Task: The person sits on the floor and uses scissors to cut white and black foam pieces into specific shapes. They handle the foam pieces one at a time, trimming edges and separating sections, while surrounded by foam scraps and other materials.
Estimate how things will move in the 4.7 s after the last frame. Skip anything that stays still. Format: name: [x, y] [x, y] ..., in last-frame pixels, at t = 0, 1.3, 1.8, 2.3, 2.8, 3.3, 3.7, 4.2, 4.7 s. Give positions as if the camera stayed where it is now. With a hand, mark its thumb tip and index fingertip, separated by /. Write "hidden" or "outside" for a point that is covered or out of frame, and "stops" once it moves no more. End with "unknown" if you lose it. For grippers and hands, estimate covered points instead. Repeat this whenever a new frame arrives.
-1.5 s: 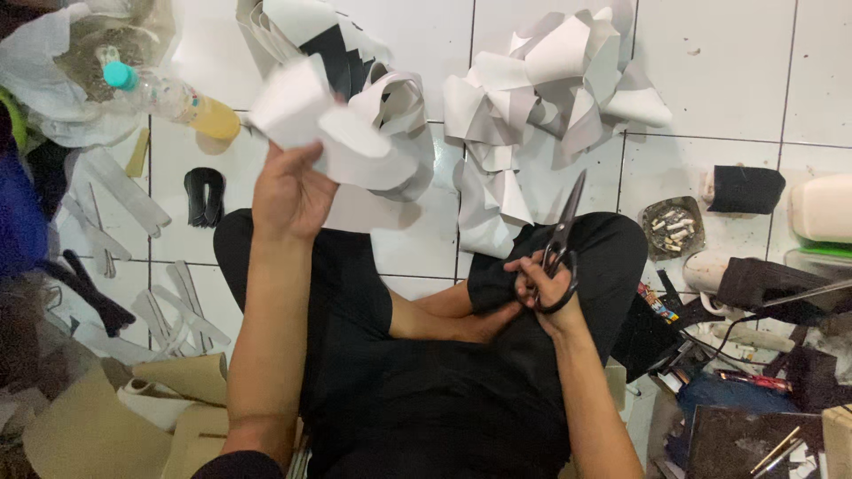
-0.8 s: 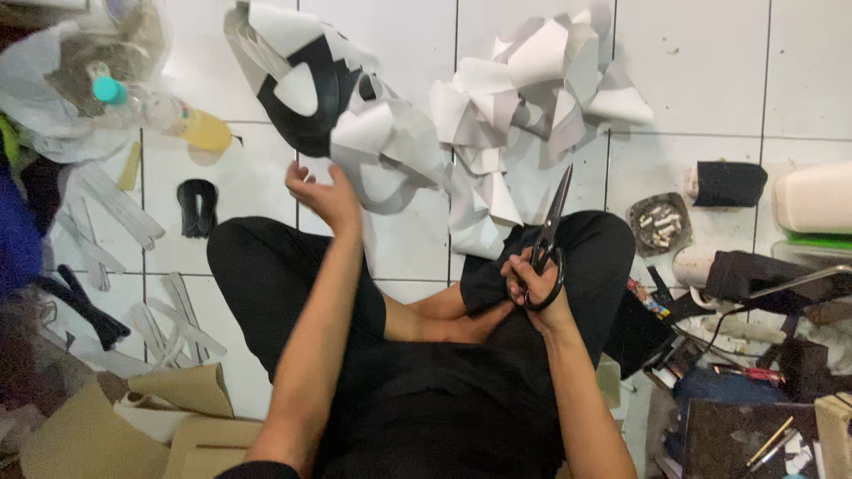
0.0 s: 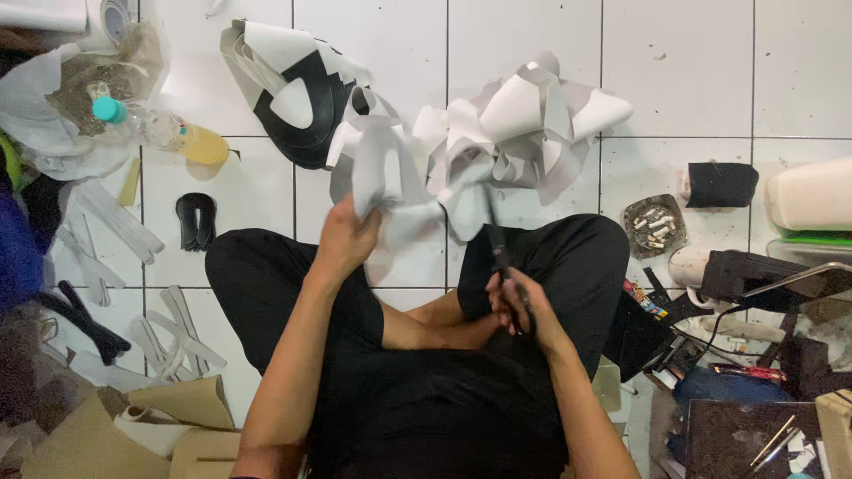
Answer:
large black scissors: [502, 259] [469, 236] [461, 248] [473, 253] [461, 306] [463, 304] [464, 307] [522, 266] [528, 253]
white and grey foam shoe upper: [389, 193] [376, 195] [372, 207] [363, 206] [401, 224] [400, 228] [399, 236] [436, 276] [417, 247]
left hand: [380, 220]/[384, 204] [359, 208]/[361, 197] [359, 210]/[360, 199] [361, 219]/[355, 199] [398, 236]/[397, 208] [400, 248]/[397, 218] [397, 250]/[396, 220] [453, 321]/[460, 280] [405, 224]/[408, 210]
right hand: [503, 285]/[491, 292] [492, 241]/[466, 274] [474, 257]/[462, 287] [478, 270]/[471, 297] [464, 333]/[463, 341] [475, 349]/[473, 348] [479, 357]/[458, 343] [479, 285]/[477, 274] [490, 272]/[508, 274]

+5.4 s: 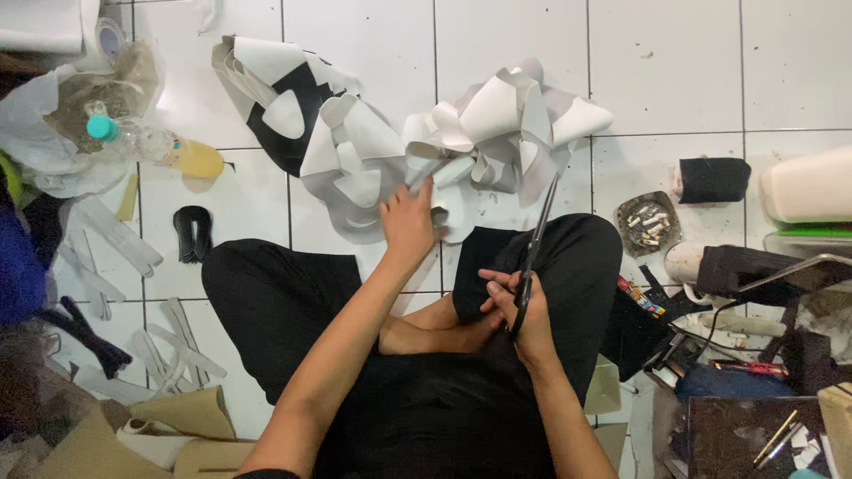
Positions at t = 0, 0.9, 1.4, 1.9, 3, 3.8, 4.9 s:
large black scissors: [530, 266] [504, 265] [482, 311] [478, 321] [526, 304] [478, 341] [490, 327]
white and grey foam shoe upper: [442, 189] [432, 266] [424, 283] [407, 277] [406, 240] [406, 254] [399, 255]
left hand: [451, 225]/[426, 187] [391, 225]/[425, 243] [448, 256]/[455, 261] [417, 278]/[410, 285] [381, 207]/[394, 207] [402, 274]/[405, 229] [386, 243]/[386, 218]
right hand: [493, 290]/[513, 290] [466, 314]/[487, 289] [476, 369]/[483, 333] [495, 367]/[492, 369] [528, 352]/[523, 351] [498, 389]/[478, 391] [498, 358]/[493, 380]

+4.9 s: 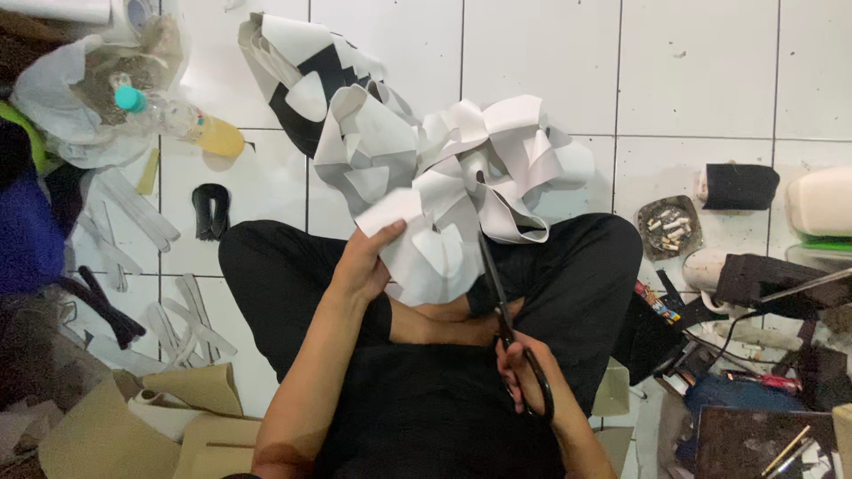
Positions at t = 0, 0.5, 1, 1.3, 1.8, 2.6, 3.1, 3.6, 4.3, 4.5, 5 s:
large black scissors: [505, 319] [519, 314] [544, 302] [554, 301] [499, 304] [486, 296] [491, 286] [523, 279] [526, 245] [528, 246] [540, 248]
white and grey foam shoe upper: [423, 239] [378, 146] stops
white and grey foam shoe upper: hidden [462, 224] [483, 206] [446, 204] [457, 204] [454, 200] [444, 207] [447, 213] [452, 233] [453, 228] [454, 238]
left hand: [405, 229]/[405, 205] [338, 175]/[307, 174] [490, 230]/[473, 227] [420, 210]/[424, 185] [436, 208]/[453, 192] [441, 215]/[454, 203] [431, 208]/[457, 204] [430, 217]/[438, 200] [439, 225]/[477, 226] [437, 233]/[471, 220] [449, 237]/[485, 232]
right hand: [512, 350]/[503, 373] [523, 345]/[514, 371] [549, 332]/[523, 349] [562, 336]/[528, 343] [511, 341]/[487, 354] [514, 325]/[470, 355] [499, 330]/[486, 339] [509, 319]/[505, 319] [466, 276]/[500, 274] [482, 270]/[511, 274] [485, 269]/[509, 277]

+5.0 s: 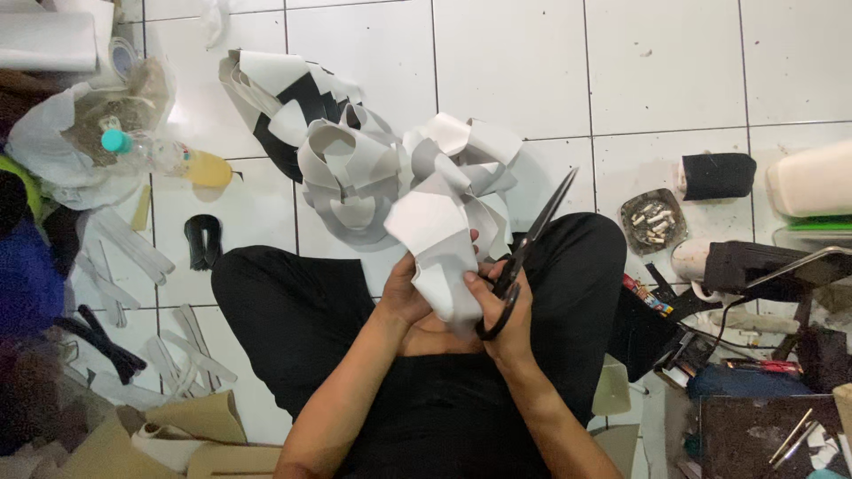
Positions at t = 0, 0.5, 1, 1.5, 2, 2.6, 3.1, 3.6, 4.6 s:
large black scissors: [522, 253] [552, 263] [498, 323] [479, 335] [477, 331] [491, 321] [524, 304] [520, 309] [466, 313]
white and grey foam shoe upper: [437, 250] [451, 253] [418, 242] [415, 246] [418, 257] [351, 144] [336, 172] stops
white and grey foam shoe upper: hidden hidden hidden [481, 231] [481, 231] [481, 231] [479, 230] [436, 250] [410, 249]
left hand: [433, 250]/[468, 242] [415, 232]/[445, 237] [417, 256]/[424, 236] [407, 255]/[413, 231] [412, 260]/[415, 239] [332, 168]/[308, 141] [477, 216]/[438, 206] [425, 238]/[423, 235] [406, 248]/[413, 229]
right hand: [470, 278]/[495, 284] [494, 273]/[518, 285] [500, 352]/[478, 342] [502, 367]/[474, 391] [481, 361]/[485, 378] [500, 352]/[490, 372] [534, 333]/[513, 351] [528, 331]/[509, 352] [489, 331]/[470, 362]

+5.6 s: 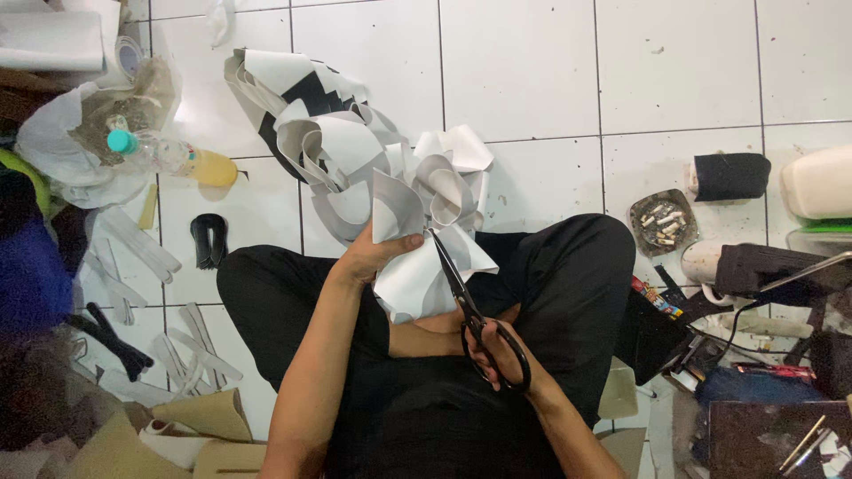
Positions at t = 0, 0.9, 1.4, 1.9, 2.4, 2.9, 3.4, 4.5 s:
large black scissors: [470, 309] [542, 248] [480, 343] [481, 336] [499, 319] [555, 258] [552, 265] [533, 315]
white and grey foam shoe upper: [419, 250] [445, 269] [423, 230] [434, 240] [420, 244] [450, 270] [349, 165] [330, 141]
white and grey foam shoe upper: hidden [457, 181] [457, 181] [457, 181] [457, 181] [457, 181] [457, 181] [416, 242]
left hand: [420, 248]/[416, 215] [441, 272]/[449, 257] [413, 258]/[426, 238] [424, 266]/[434, 243] [400, 248]/[412, 221] [379, 300]/[434, 278] [362, 190]/[351, 161] [405, 223]/[422, 232]
right hand: [490, 332]/[474, 357] [489, 288]/[515, 275] [506, 383]/[472, 390] [506, 380]/[482, 384] [489, 353]/[482, 358] [491, 296]/[516, 285] [502, 295]/[524, 293] [504, 340]/[516, 348]

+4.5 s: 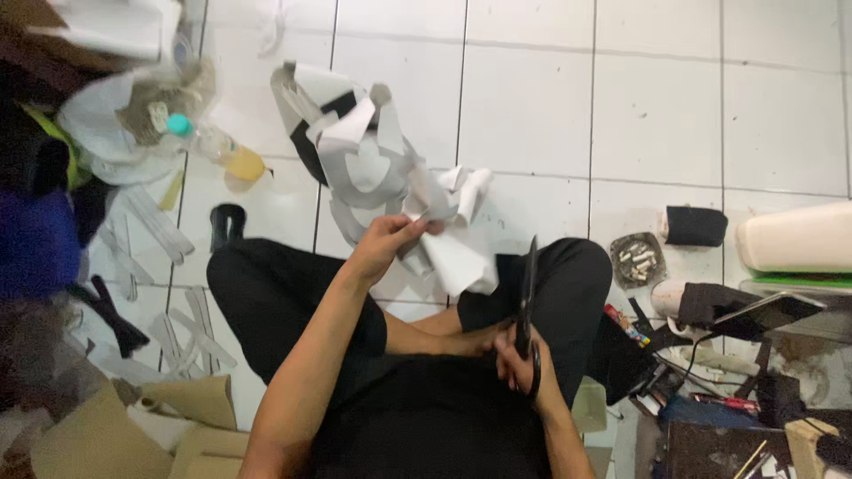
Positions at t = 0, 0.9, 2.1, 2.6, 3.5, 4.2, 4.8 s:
large black scissors: [524, 319] [458, 317] [516, 226] [524, 239] [479, 349] [501, 289] [523, 280]
white and grey foam shoe upper: [446, 233] [383, 256] [431, 262] [419, 287] [402, 279] [400, 260] [378, 111]
left hand: [426, 223]/[438, 233] [399, 277]/[410, 270] [394, 258]/[418, 248] [415, 279]/[430, 268] [405, 267]/[416, 254] [394, 253]/[413, 244] [391, 134]/[382, 111]
right hand: [497, 339]/[506, 348] [460, 352]/[464, 354] [443, 269]/[458, 235] [476, 261]/[492, 258] [499, 370]/[473, 403] [496, 308]/[482, 326] [502, 289]/[498, 295]

